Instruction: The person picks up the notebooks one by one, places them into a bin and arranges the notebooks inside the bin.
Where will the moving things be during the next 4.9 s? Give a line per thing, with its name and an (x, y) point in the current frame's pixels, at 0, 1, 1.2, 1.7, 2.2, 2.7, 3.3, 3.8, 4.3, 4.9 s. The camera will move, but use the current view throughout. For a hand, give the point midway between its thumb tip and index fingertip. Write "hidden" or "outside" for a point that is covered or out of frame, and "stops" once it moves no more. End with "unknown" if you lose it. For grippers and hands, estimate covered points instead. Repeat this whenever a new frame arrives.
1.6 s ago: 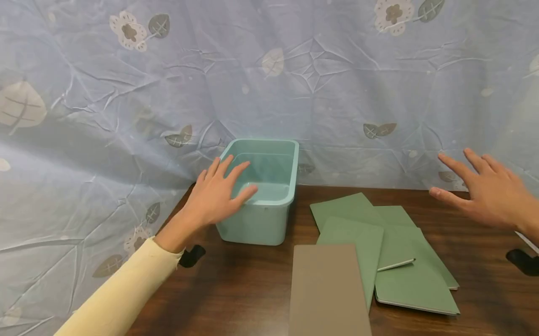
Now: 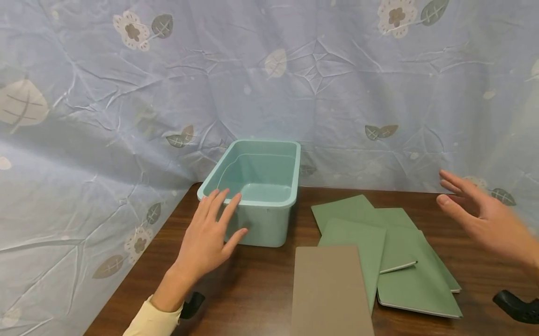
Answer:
brown notebook: (331, 293) (331, 293) (331, 293) (331, 293) (331, 293) (331, 293) (326, 292) (317, 290) stops
left hand: (236, 211) (229, 200) stops
right hand: (424, 187) (426, 219) (420, 237) (393, 284) (373, 284) (371, 290) (363, 280) (354, 285) (354, 302) (337, 298)

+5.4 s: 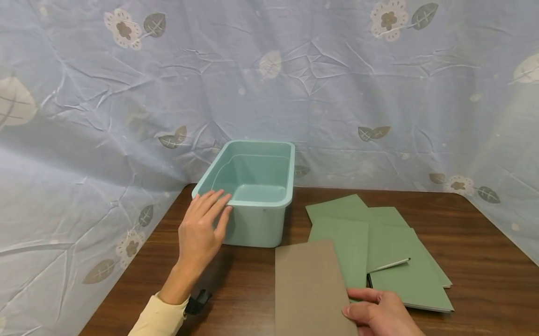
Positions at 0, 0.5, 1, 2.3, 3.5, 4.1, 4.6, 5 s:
brown notebook: (312, 288) (315, 287) (327, 262) (337, 194) hidden (282, 152) (267, 150) (259, 151)
right hand: (334, 295) (341, 289) (351, 261) (361, 197) unknown

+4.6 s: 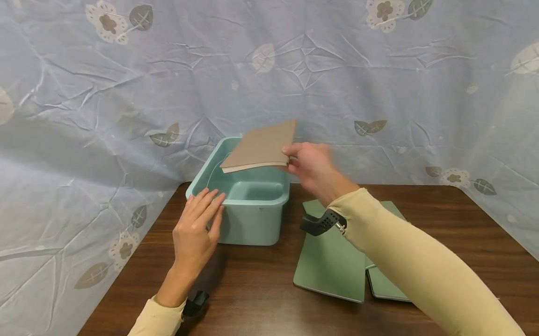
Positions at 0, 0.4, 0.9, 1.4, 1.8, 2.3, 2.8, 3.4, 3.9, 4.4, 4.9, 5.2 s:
brown notebook: (261, 147) (253, 149) (250, 160) (250, 172) (252, 177) (254, 184) (258, 194) stops
right hand: (275, 149) (265, 150) (262, 159) (257, 169) (260, 169) (258, 168) (259, 158) (245, 154) (248, 161) (258, 168) (283, 179) (306, 185)

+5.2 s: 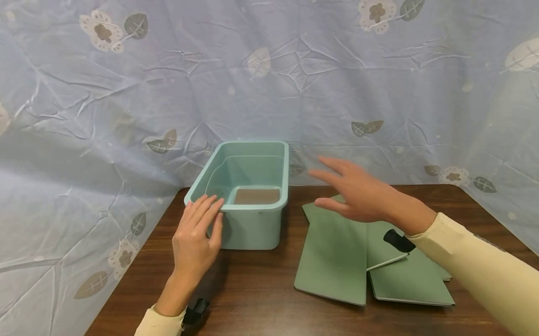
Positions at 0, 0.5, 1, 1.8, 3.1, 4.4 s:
green notebook: (334, 257) (334, 257) (334, 257) (334, 257) (334, 257) (319, 268)
right hand: (303, 188) (331, 198) (346, 208) (365, 219) (356, 257) (344, 268)

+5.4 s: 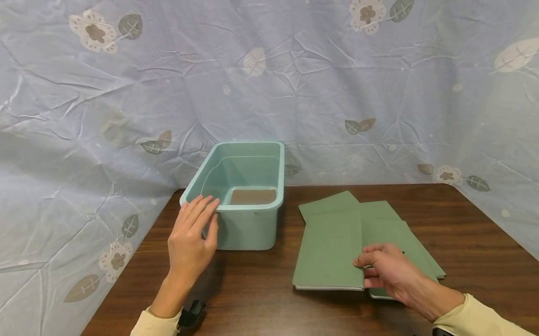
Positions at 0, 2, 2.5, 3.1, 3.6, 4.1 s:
green notebook: (330, 249) (337, 170) (336, 157) (331, 148) (326, 147) (314, 146)
right hand: (347, 253) (353, 176) (350, 161) (346, 152) (340, 153) (324, 150)

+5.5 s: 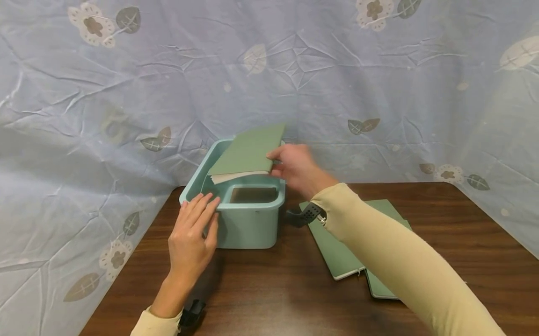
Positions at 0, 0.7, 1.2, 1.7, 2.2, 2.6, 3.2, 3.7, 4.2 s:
green notebook: (248, 153) (238, 158) (239, 167) (242, 175) (251, 194) stops
right hand: (260, 155) (249, 158) (248, 167) (247, 171) (252, 162) (247, 160) (232, 165) (247, 170) (265, 172)

